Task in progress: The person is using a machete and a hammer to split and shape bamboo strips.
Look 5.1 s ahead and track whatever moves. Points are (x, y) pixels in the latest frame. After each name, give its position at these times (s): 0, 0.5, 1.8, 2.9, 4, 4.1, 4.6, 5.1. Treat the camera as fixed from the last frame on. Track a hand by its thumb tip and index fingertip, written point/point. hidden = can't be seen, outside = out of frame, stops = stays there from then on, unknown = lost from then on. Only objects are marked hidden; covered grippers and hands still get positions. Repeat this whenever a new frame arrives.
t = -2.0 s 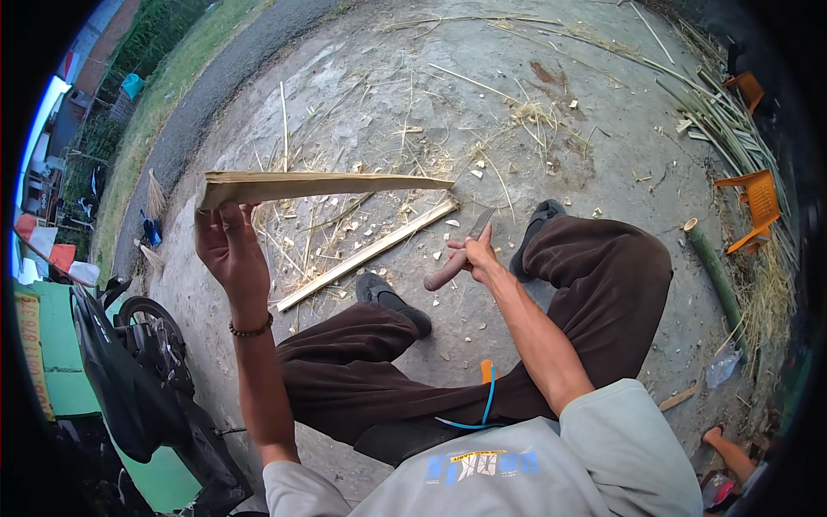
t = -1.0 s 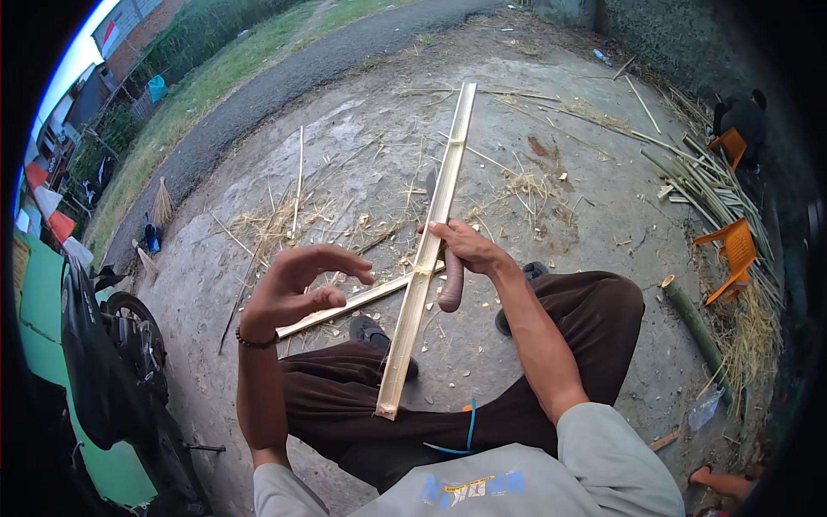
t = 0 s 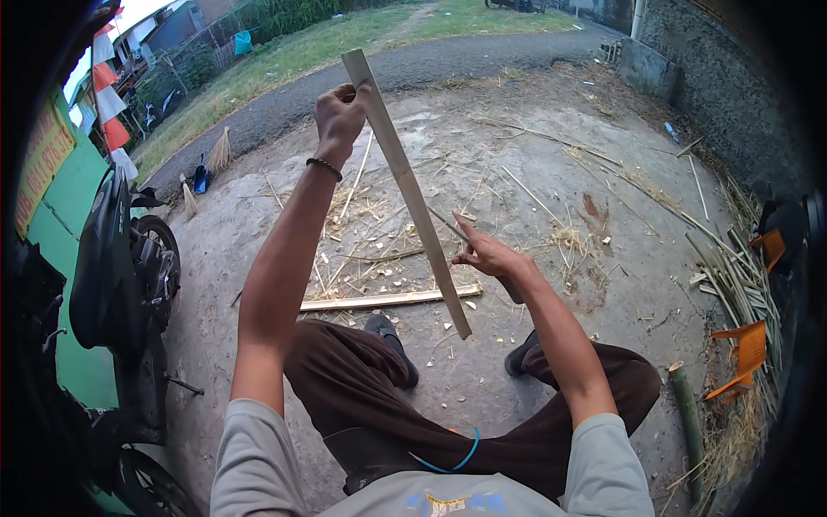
split bamboo strip: (413, 200) (402, 218) (403, 236) (390, 226) stops
machete with wooden handle: (476, 249) (522, 346) (442, 294) (419, 262) (391, 247) (403, 260) (406, 259) (458, 301)
left hand: (377, 78)/(374, 84) (374, 127)/(366, 126) (357, 151)/(350, 159) (326, 151)/(322, 163) (312, 156)/(307, 157) stops
right hand: (461, 256)/(459, 216) (520, 352)/(518, 320) (448, 305)/(448, 267) (433, 305)/(435, 264) (414, 299)/(415, 251) (418, 309)/(420, 265) (424, 303)/(426, 262) (460, 318)/(465, 290)

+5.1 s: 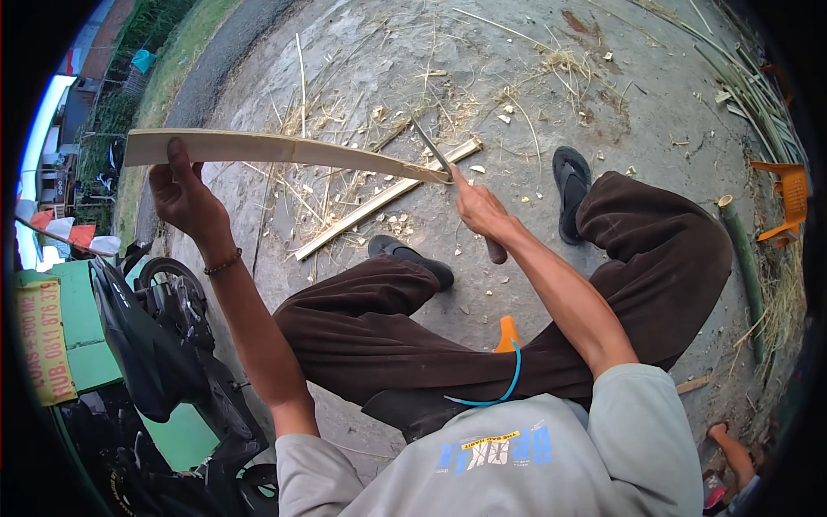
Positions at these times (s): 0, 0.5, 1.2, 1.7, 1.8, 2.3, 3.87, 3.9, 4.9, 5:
machete with wooden handle: (452, 176) (442, 188) (431, 182) (436, 187) (411, 176) (437, 189) (470, 209) (467, 211) (475, 221) (476, 216)
left hand: (173, 145)/(177, 152) (173, 147)/(180, 163) (170, 158)/(177, 169) (174, 156)/(183, 175) (172, 156)/(182, 176) (171, 158)/(184, 177) (176, 139)/(182, 155) (177, 138)/(182, 157) (174, 150)/(180, 161) (175, 156)/(180, 164)
right hand: (462, 194)/(455, 160) (453, 207)/(443, 172) (439, 197)/(430, 161) (448, 211)/(439, 175) (433, 209)/(421, 170) (450, 210)/(440, 173) (479, 222)/(474, 193) (470, 218)/(469, 191) (483, 229)/(480, 198) (479, 226)/(482, 200)

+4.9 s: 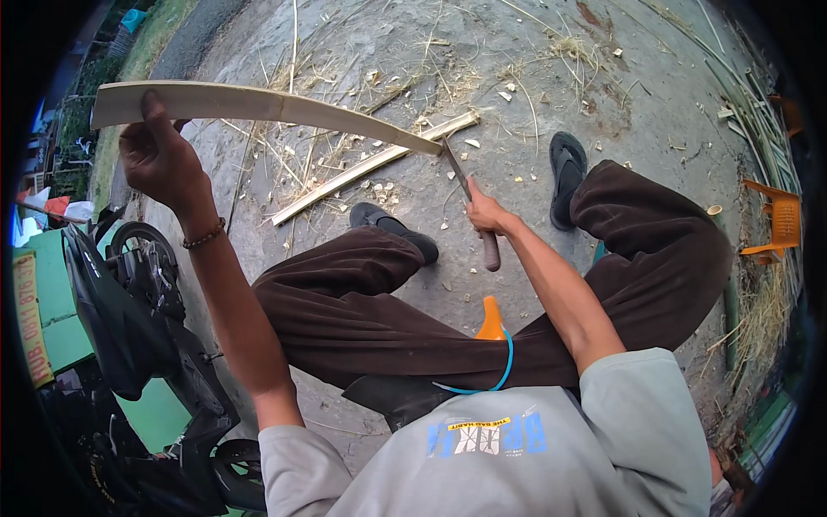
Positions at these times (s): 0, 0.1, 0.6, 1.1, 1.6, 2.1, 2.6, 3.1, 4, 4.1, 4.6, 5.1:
split bamboo strip: (300, 110) (300, 112) (292, 110) (287, 116) (262, 116) (291, 106) (381, 44) outside (390, 11) (394, 10) (398, 14) (381, 13)
machete with wooden handle: (468, 195) (469, 190) (477, 200) (417, 133) (493, 181) (503, 197) stops
left hand: (154, 93)/(159, 106) (155, 100)/(160, 111) (151, 98)/(156, 102) (145, 113)/(148, 116) (162, 102)/(173, 91) (211, 42)/(217, 47) (233, 56)/(234, 52) (378, 23)/(353, 39) outside outside outside (352, 2)/(349, 1)
right hand: (474, 205)/(474, 173) (471, 201)/(475, 175) (482, 210)/(478, 182) (420, 145)/(417, 115) (496, 183)/(505, 164) (484, 155)/(490, 130) outside outside (523, 78)/(521, 97) (508, 28)/(505, 34) outside outside

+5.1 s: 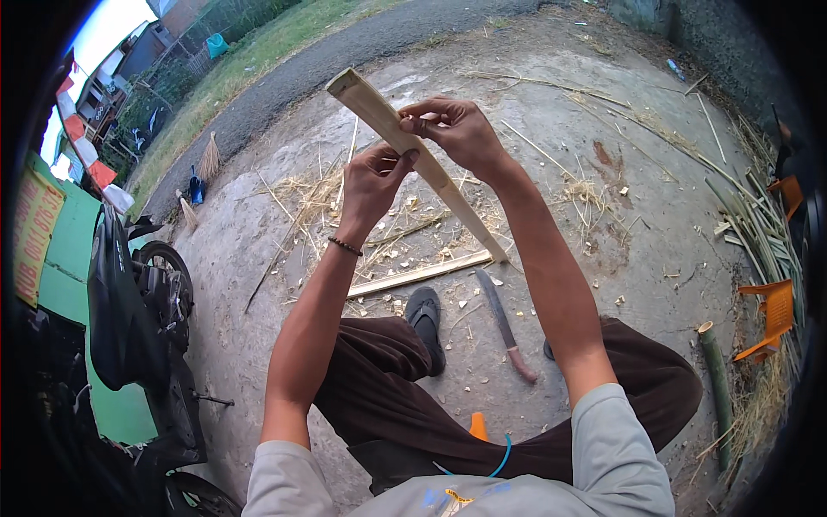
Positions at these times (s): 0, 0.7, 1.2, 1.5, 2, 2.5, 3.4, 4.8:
split bamboo strip: (430, 169) (414, 174) (435, 168) (417, 180) (415, 180) (414, 182) (433, 178) (413, 187)
left hand: (412, 153)/(409, 148) (398, 148)/(395, 153) (417, 147)/(409, 151) (394, 149)/(381, 150) (394, 149)/(385, 142) (403, 153)/(387, 153) (418, 164)/(415, 148) (395, 168)/(393, 158)
right hand: (408, 120)/(404, 110) (610, 193)/(613, 182) (440, 182)/(442, 171) (511, 215)/(507, 211) (446, 213)/(456, 194) (494, 197)/(493, 194) (454, 148)/(449, 150) (607, 183)/(611, 182)

